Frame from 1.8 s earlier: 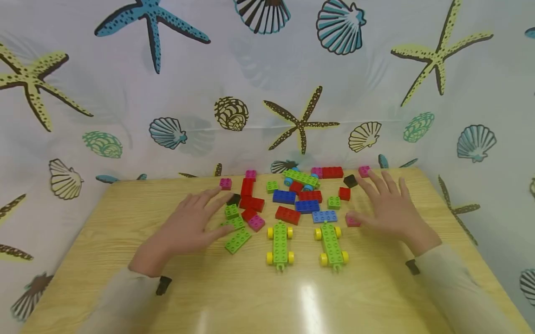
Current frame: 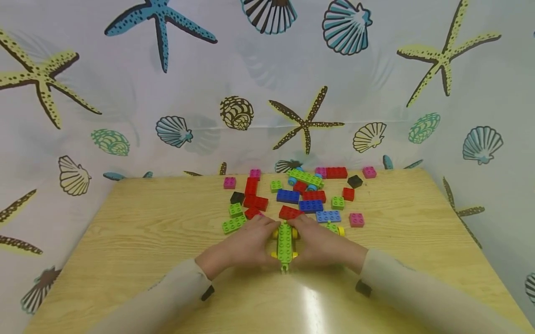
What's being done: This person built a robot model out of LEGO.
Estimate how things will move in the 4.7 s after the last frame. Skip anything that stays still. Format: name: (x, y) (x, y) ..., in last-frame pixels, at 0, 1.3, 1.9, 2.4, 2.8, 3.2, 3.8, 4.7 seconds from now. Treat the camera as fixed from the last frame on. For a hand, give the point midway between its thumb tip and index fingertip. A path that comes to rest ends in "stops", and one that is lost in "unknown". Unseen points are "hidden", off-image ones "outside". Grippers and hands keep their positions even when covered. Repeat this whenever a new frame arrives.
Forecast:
green LEGO car base with yellow wheels: (285, 245) (285, 260) stops
left hand: (268, 235) (269, 250) stops
right hand: (269, 236) (272, 250) (272, 250) (272, 250) (272, 248) (305, 219) (328, 210) (331, 214)

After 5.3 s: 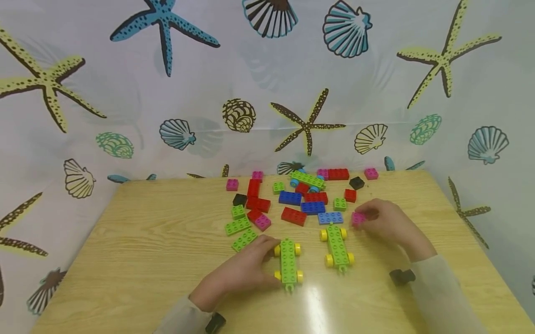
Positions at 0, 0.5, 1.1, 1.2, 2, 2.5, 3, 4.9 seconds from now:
pink square LEGO brick: (358, 219) (335, 223) (297, 244) (293, 246) (288, 249) stops
right hand: (332, 213) (312, 218) (278, 236) (275, 238) (270, 241) stops

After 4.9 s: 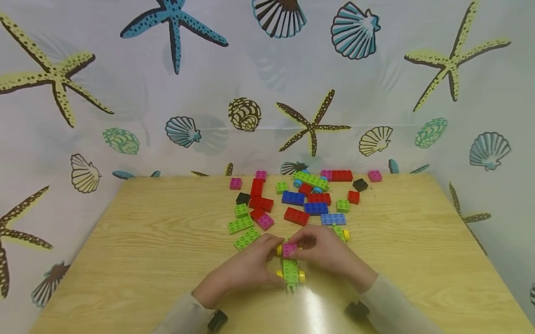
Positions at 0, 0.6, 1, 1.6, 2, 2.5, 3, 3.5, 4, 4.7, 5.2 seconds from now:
right hand: (273, 240) (277, 238) (284, 230) (302, 212) (311, 208) (316, 207) (314, 200) (289, 198) (254, 211) (239, 220) (239, 216)

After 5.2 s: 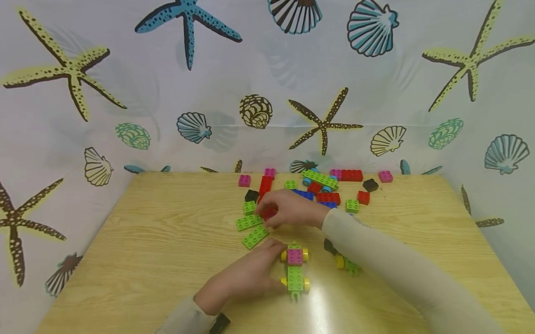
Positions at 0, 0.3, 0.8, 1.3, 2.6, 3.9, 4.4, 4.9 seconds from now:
green LEGO car base with yellow wheels: (295, 270) (295, 270) (295, 269) (294, 269) (293, 267) (297, 257) stops
pink square LEGO brick: (295, 256) (295, 256) (295, 255) (294, 255) (293, 254) (295, 244) stops
lime green rectangular LEGO piece: (255, 237) (255, 237) (255, 237) (255, 237) (266, 215) (298, 230) stops
left hand: (274, 256) (274, 257) (274, 255) (276, 254) (271, 254) (272, 239) (274, 232) (278, 228)
right hand: (247, 214) (248, 214) (247, 225) (247, 226) (258, 210) (287, 228) (285, 231) (285, 224)

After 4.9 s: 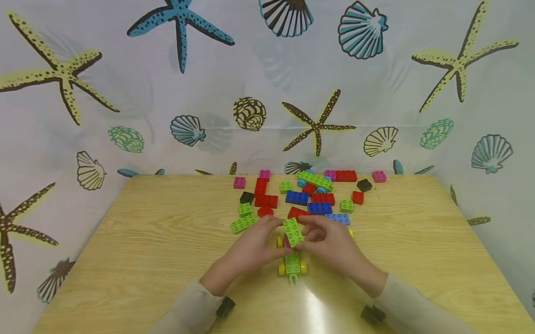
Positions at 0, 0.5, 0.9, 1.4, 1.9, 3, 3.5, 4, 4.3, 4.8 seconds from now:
left hand: (273, 230) (274, 232) (273, 233) (271, 235) (266, 245) stops
right hand: (280, 225) (279, 228) (276, 232) (274, 233) (274, 234) (271, 231) (271, 231) (274, 227) (298, 203) (326, 186)

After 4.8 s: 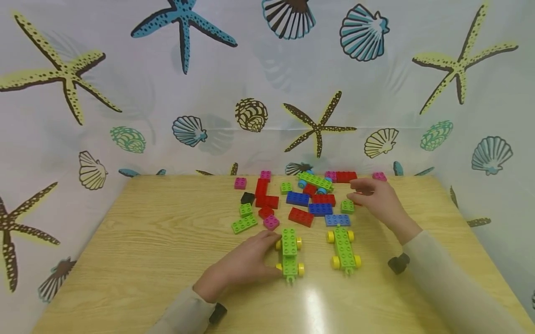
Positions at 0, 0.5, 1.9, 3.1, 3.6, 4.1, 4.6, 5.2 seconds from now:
red square LEGO brick: (358, 198) (358, 198) (360, 192) (297, 226) (289, 231) stops
right hand: (327, 187) (340, 188) (335, 189) (279, 221) (273, 224) stops

